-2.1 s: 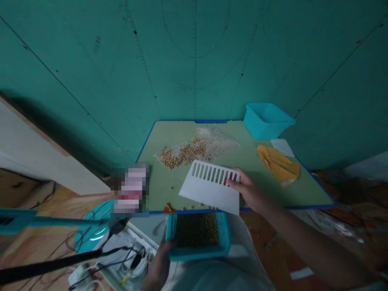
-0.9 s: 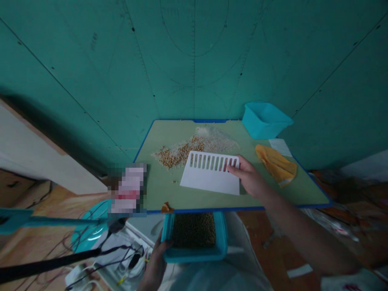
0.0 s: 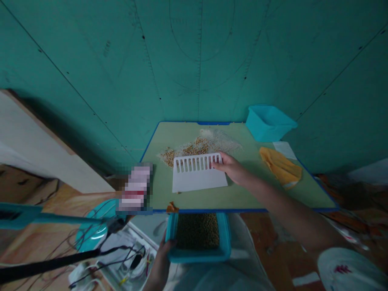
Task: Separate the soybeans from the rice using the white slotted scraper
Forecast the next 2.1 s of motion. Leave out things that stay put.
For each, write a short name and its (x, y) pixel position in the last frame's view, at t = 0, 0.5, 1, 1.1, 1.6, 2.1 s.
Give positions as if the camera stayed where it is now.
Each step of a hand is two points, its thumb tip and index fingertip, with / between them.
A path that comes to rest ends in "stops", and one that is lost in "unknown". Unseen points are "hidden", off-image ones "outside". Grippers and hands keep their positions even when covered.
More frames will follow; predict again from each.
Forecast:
white slotted scraper: (199, 172) (205, 185) (203, 184) (206, 186) (198, 182) (205, 170)
left hand: (172, 238)/(173, 225) (173, 238)/(175, 224) (173, 238)/(175, 225) (172, 239)/(175, 229) (172, 236)/(175, 229) (172, 237)/(174, 233)
right hand: (211, 165)/(211, 161) (218, 173)/(217, 168) (216, 174)/(215, 170) (218, 176)/(217, 171) (212, 177)/(213, 173) (217, 170)/(220, 165)

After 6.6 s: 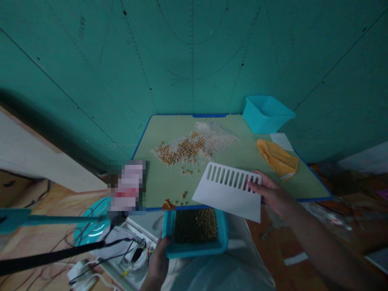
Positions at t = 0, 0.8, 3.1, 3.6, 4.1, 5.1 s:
white slotted scraper: (231, 192) (199, 178) (200, 169) (201, 173) (203, 180) (209, 161)
teal tub of beans: (195, 231) (182, 232) hidden hidden hidden (197, 229)
left hand: (170, 235)/(172, 225) (158, 239)/(158, 236) unknown
right hand: (245, 182)/(244, 178) (211, 169)/(210, 163) (212, 159)/(212, 157) (212, 162)/(210, 160) (214, 169)/(213, 165) (220, 150)/(220, 149)

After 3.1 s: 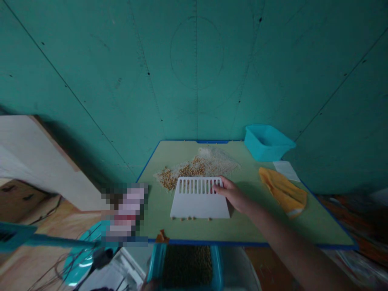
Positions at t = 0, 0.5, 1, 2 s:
white slotted scraper: (200, 198) (200, 202) (202, 211) (209, 189)
right hand: (211, 187)/(212, 185) (211, 191)/(210, 188) (213, 199)/(212, 194) (220, 179)/(221, 176)

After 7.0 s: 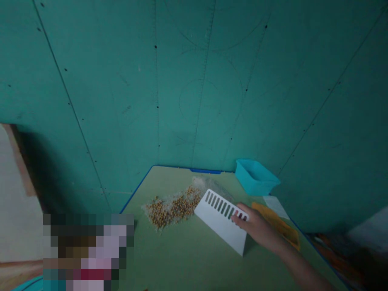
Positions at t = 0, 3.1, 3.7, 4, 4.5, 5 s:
white slotted scraper: (223, 221) (195, 245) outside (212, 267) (214, 218) (212, 236)
right hand: (233, 217)/(236, 220) (212, 257)/(203, 253) outside (227, 277)/(220, 278) (227, 229)/(221, 225) (225, 245)/(219, 243)

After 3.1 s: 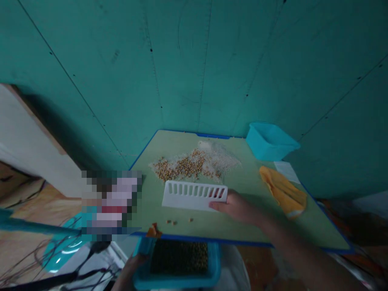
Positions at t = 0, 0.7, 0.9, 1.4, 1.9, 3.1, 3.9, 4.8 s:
white slotted scraper: (195, 196) (202, 235) (209, 213) (216, 176) (212, 190) (217, 205) (206, 177) (190, 201)
right hand: (210, 206)/(202, 202) (218, 240)/(208, 241) (222, 221)/(216, 221) (227, 185)/(222, 182) (224, 198)/(218, 196) (228, 212)/(224, 213) (216, 184)/(210, 182) (204, 207)/(201, 204)

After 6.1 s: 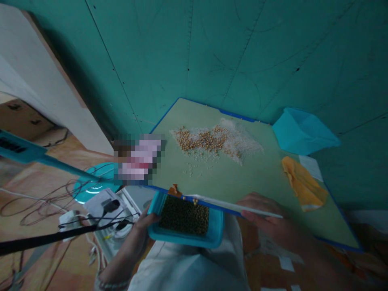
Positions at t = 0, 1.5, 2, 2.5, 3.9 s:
white slotted scraper: (230, 206) (259, 151) (254, 157) (246, 162) (253, 211)
left hand: (161, 216)/(167, 211) (169, 218)/(167, 200) (168, 220)/(165, 203) (168, 218)/(167, 201) (167, 217)/(167, 202)
right hand: (244, 212)/(234, 212) (264, 165)/(261, 163) (259, 171)/(255, 167) (254, 175)/(249, 173) (267, 222)/(253, 215)

